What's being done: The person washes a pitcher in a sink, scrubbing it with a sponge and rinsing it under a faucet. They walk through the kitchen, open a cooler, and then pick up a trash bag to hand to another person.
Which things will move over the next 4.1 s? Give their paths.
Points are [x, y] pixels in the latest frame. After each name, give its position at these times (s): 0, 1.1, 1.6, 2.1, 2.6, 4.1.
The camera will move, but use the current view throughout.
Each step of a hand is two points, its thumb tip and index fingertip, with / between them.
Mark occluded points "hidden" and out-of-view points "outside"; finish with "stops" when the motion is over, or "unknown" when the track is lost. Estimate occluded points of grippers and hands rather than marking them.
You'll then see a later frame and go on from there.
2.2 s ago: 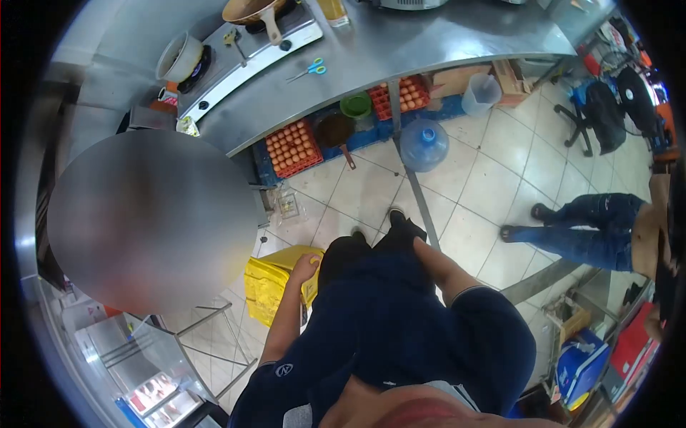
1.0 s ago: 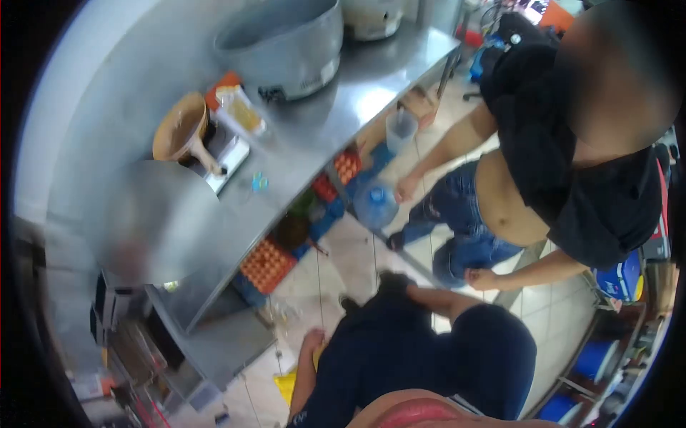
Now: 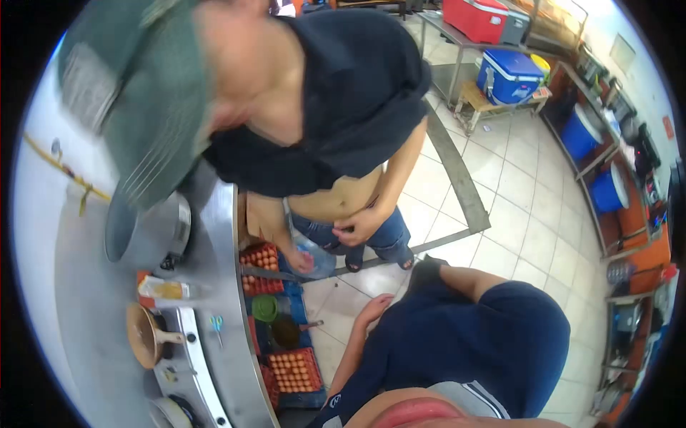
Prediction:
left hand: [389, 300]/[392, 296] [403, 136]/[398, 142] [386, 73]/[387, 76] [354, 58]/[354, 61] [369, 15]/[368, 18] outside

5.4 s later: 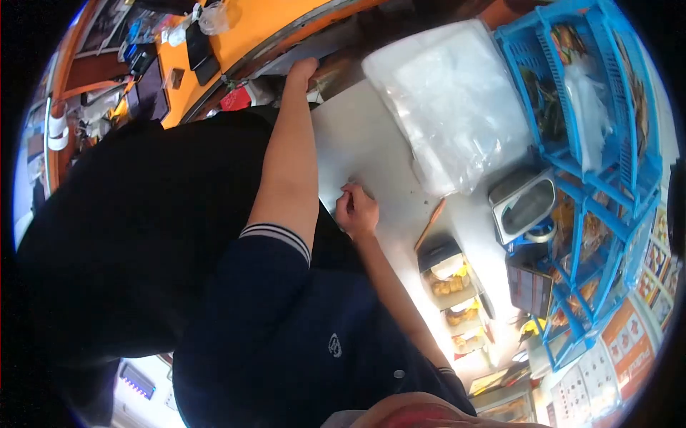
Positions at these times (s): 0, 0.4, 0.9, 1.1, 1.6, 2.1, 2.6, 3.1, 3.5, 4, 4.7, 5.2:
black plastic trash bag: hidden hidden hidden hidden hidden hidden hidden hidden hidden hidden [228, 280] [239, 327]
left hand: [315, 62]/[315, 65] [313, 82]/[311, 87] [306, 82]/[308, 85] [275, 139]/[276, 139] [268, 216]/[270, 211] [252, 200]/[255, 197] [301, 200]/[303, 197] [304, 188]/[307, 188] [304, 183]/[307, 184] [308, 196]/[310, 193] [228, 313]/[219, 294] [233, 351]/[225, 336]
right hand: [346, 193]/[345, 191] [343, 195]/[343, 191] [343, 195]/[341, 189] [344, 192]/[340, 187] [341, 185]/[340, 181] [254, 180]/[256, 180] [279, 89]/[281, 86] [287, 24]/[280, 18] [303, 20]/[303, 10] [281, 44]/[283, 33] [223, 300]/[218, 296] [215, 364]/[197, 366]

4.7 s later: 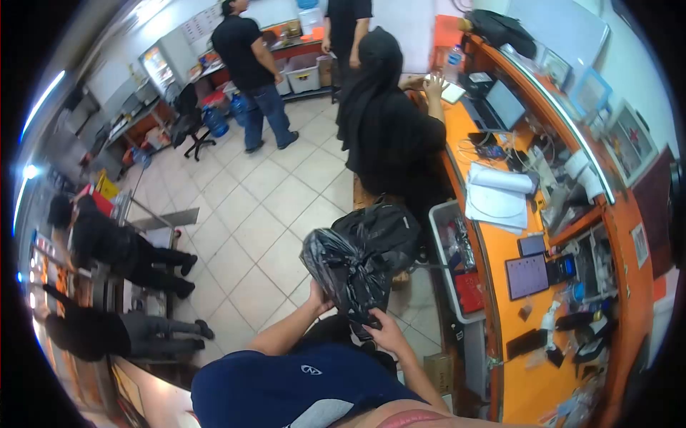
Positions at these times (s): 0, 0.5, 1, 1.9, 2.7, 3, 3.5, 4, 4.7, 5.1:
black plastic trash bag: [348, 273] [269, 240] [239, 188] [228, 93] [228, 89] [242, 103] [177, 131] stops
left hand: [321, 270]/[346, 272] [264, 232]/[287, 231] [228, 192]/[237, 192] [203, 224]/[205, 227] [218, 174]/[221, 174] [205, 165]/[208, 164] [238, 138]/[241, 139] [228, 154]/[231, 155] [222, 166]/[226, 167] [218, 183]/[221, 186]
right hand: [366, 327]/[368, 315] [277, 247]/[281, 212] [243, 159]/[240, 157] [237, 79]/[237, 78] [233, 74]/[234, 76] [247, 102]/[249, 101] [266, 122]/[267, 125] [286, 144]/[288, 146] [187, 58]/[183, 53] [196, 52]/[193, 47]

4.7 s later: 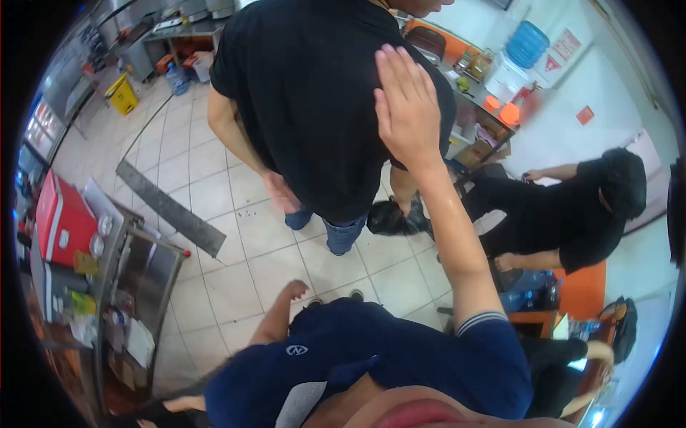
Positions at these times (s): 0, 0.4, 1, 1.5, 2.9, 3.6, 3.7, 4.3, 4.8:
left hand: [304, 291]/[307, 289] [286, 308]/[288, 310] [283, 300]/[286, 302] [290, 294]/[292, 296] [288, 350]/[286, 344] [251, 290]/[254, 293] [249, 283]/[253, 285] [261, 294]/[263, 297] [257, 315]/[263, 314]
right hand: [393, 96]/[389, 61] [442, 117]/[448, 83] [405, 68]/[425, 30] [351, 51]/[369, 19] [353, 177]/[350, 181] [382, 109]/[384, 107] [381, 103]/[388, 102] [397, 106]/[399, 101] [324, 277]/[328, 281]

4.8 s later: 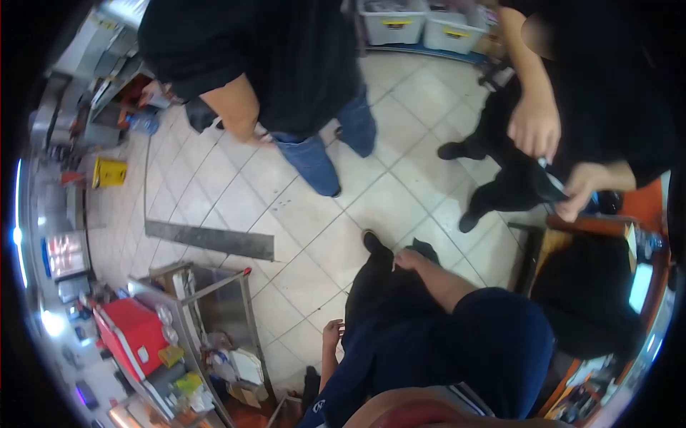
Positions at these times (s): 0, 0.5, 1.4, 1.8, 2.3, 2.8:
left hand: [336, 327]/[341, 323] [368, 284]/[373, 280] [355, 332]/[357, 327] [328, 351]/[334, 347] [313, 296]/[315, 297] [288, 253]/[289, 252]
right hand: [386, 260]/[391, 259] [488, 192]/[483, 197] [439, 250]/[438, 248] [405, 281]/[404, 281] [417, 300]/[417, 298] [412, 227]/[414, 229]

